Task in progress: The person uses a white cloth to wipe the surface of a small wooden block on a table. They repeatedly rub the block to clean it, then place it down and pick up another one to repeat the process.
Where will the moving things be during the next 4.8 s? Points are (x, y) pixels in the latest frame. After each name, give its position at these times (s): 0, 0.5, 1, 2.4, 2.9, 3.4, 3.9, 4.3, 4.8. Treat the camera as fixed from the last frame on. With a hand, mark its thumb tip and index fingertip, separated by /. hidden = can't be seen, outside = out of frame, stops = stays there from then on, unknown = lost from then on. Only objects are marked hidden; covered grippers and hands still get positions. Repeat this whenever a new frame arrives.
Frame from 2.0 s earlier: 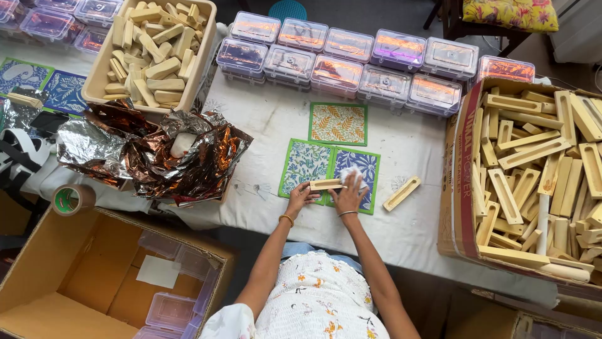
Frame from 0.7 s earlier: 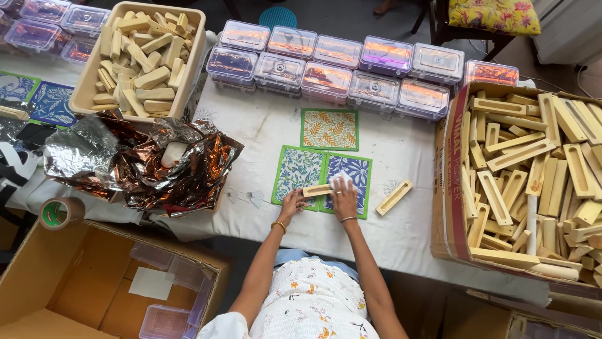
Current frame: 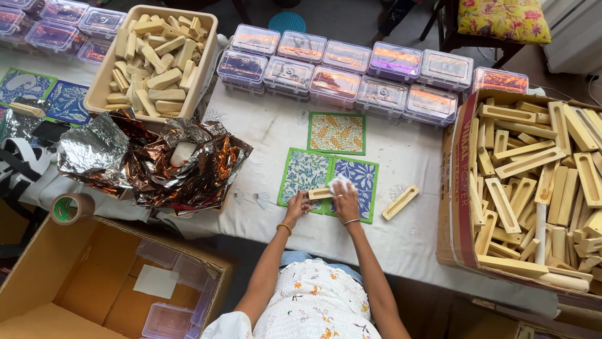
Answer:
slotted wooden block: (325, 193) (339, 192) (325, 192) (324, 190) (337, 190) (327, 192) (338, 191) (326, 194) (326, 194)
white cloth: (339, 185) (313, 190) (348, 183) (336, 184) (314, 190) (348, 183) (317, 189) (343, 187) (323, 190)
left hand: (300, 188)/(310, 190) (301, 187)/(311, 192) (301, 188)/(309, 190) (306, 191)/(309, 188) (304, 187)/(310, 192) (314, 195)/(312, 189) stops
right hand: (332, 197)/(331, 183) (307, 204)/(308, 190) (335, 190)/(343, 178) (337, 194)/(332, 183) (317, 196)/(311, 188) (345, 185)/(343, 180) (320, 195)/(314, 185) (347, 195)/(340, 184) (334, 195)/(323, 185)

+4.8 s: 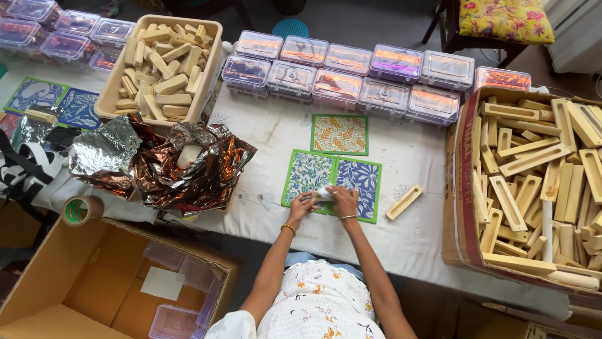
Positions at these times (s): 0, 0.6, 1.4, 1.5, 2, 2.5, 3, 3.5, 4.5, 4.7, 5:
white cloth: (325, 192) (315, 194) (314, 192) (314, 193) (345, 190) (319, 192) (325, 191) (347, 189) (341, 187) (315, 191) (345, 187)
right hand: (336, 197)/(326, 187) (322, 198)/(314, 188) (321, 196)/(315, 187) (318, 198)/(313, 187) (349, 193)/(343, 185) (324, 197)/(319, 187) (330, 193)/(326, 185) (355, 195)/(348, 185) (340, 190)/(336, 184) (315, 200)/(312, 186) (353, 193)/(345, 183)

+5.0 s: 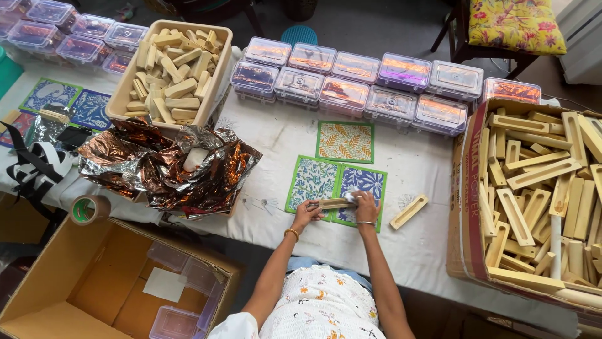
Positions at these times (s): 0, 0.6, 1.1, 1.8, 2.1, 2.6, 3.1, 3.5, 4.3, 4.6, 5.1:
slotted wooden block: (337, 203) (339, 202) (340, 201) (335, 202) (345, 200) (335, 202) (335, 203) (345, 201) (355, 200) (348, 202) (348, 200)
white cloth: (352, 196) (325, 199) (331, 197) (344, 196) (320, 199) (348, 195) (340, 198) (358, 204) (350, 196) (362, 194) (356, 190)
left hand: (321, 207)/(320, 201) (319, 206)/(318, 200) (320, 205)/(319, 199) (321, 206)/(320, 201) (322, 206)/(319, 201) (321, 205)/(320, 200) (322, 206)/(321, 200) (329, 199)/(329, 196) (337, 206)/(336, 197) (336, 206)/(336, 197) (333, 201)/(332, 195)
right hand: (359, 203)/(351, 193) (329, 206)/(324, 193) (336, 199)/(330, 193) (351, 199)/(344, 192) (322, 212)/(320, 195) (354, 200)/(348, 192) (344, 207)/(337, 194) (367, 208)/(361, 201) (353, 204)/(348, 193) (362, 198)/(360, 188) (355, 194)/(354, 185)

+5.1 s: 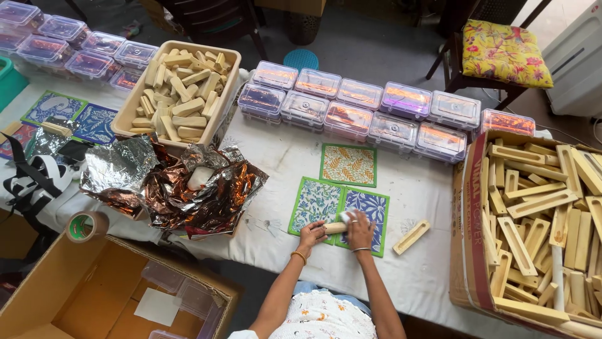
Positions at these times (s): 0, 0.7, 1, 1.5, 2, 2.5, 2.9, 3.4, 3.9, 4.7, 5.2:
white cloth: (348, 217) (338, 220) (367, 215) (331, 222) (361, 213) (345, 215) (358, 211) (331, 219) (330, 219) (345, 213) (356, 215)
right hand: (347, 221)/(346, 212) (336, 229)/(332, 215) (358, 220)/(360, 208) (333, 230)/(326, 215) (354, 220)/(355, 207) (343, 224)/(336, 211) (349, 215)/(350, 206) (332, 228)/(326, 215) (327, 226)/(324, 213) (342, 221)/(338, 208) (354, 220)/(352, 210)

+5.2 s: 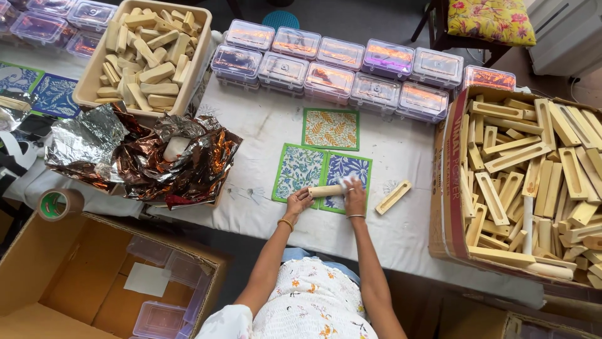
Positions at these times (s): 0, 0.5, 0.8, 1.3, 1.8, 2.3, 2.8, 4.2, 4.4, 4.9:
slotted wooden block: (326, 191) (335, 192) (327, 190) (336, 193) (333, 194) (340, 194) (331, 193) (329, 191) (333, 192) (339, 189)
white cloth: (349, 184) (314, 187) (343, 185) (319, 188) (360, 186) (322, 189) (346, 185) (340, 186) (359, 189) (317, 186)
right hand: (347, 189)/(345, 179) (314, 197)/(310, 183) (341, 194)/(340, 181) (317, 202)/(313, 183) (353, 193)/(357, 180) (322, 201)/(316, 186) (343, 196)/(343, 180) (340, 196)/(334, 184) (356, 197)/(354, 184) (318, 196)/(312, 182)

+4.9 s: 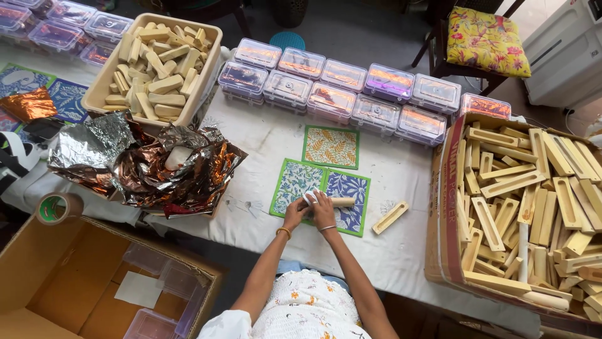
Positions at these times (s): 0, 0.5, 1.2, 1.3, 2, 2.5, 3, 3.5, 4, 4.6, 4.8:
white cloth: (312, 197) (349, 202) (310, 198) (323, 200) (309, 201) (345, 199) (336, 198) (312, 200) (352, 199) (339, 200) (354, 201)
left hand: (312, 207)/(311, 199) (312, 207)/(311, 199) (312, 209)/(312, 202) (313, 208)/(312, 199) (303, 196)/(308, 204) (307, 202)/(310, 197) (305, 202)/(310, 198) (304, 203)/(307, 200) (306, 201)/(310, 198) stops
right hand: (313, 207)/(307, 193) (349, 211)/(347, 197) (311, 210)/(303, 196) (330, 209)/(322, 195) (310, 211)/(302, 196) (341, 212)/(340, 194) (337, 210)/(332, 195) (309, 214)/(305, 197) (347, 208)/(346, 195) (338, 212)/(335, 197) (348, 208)/(348, 196)

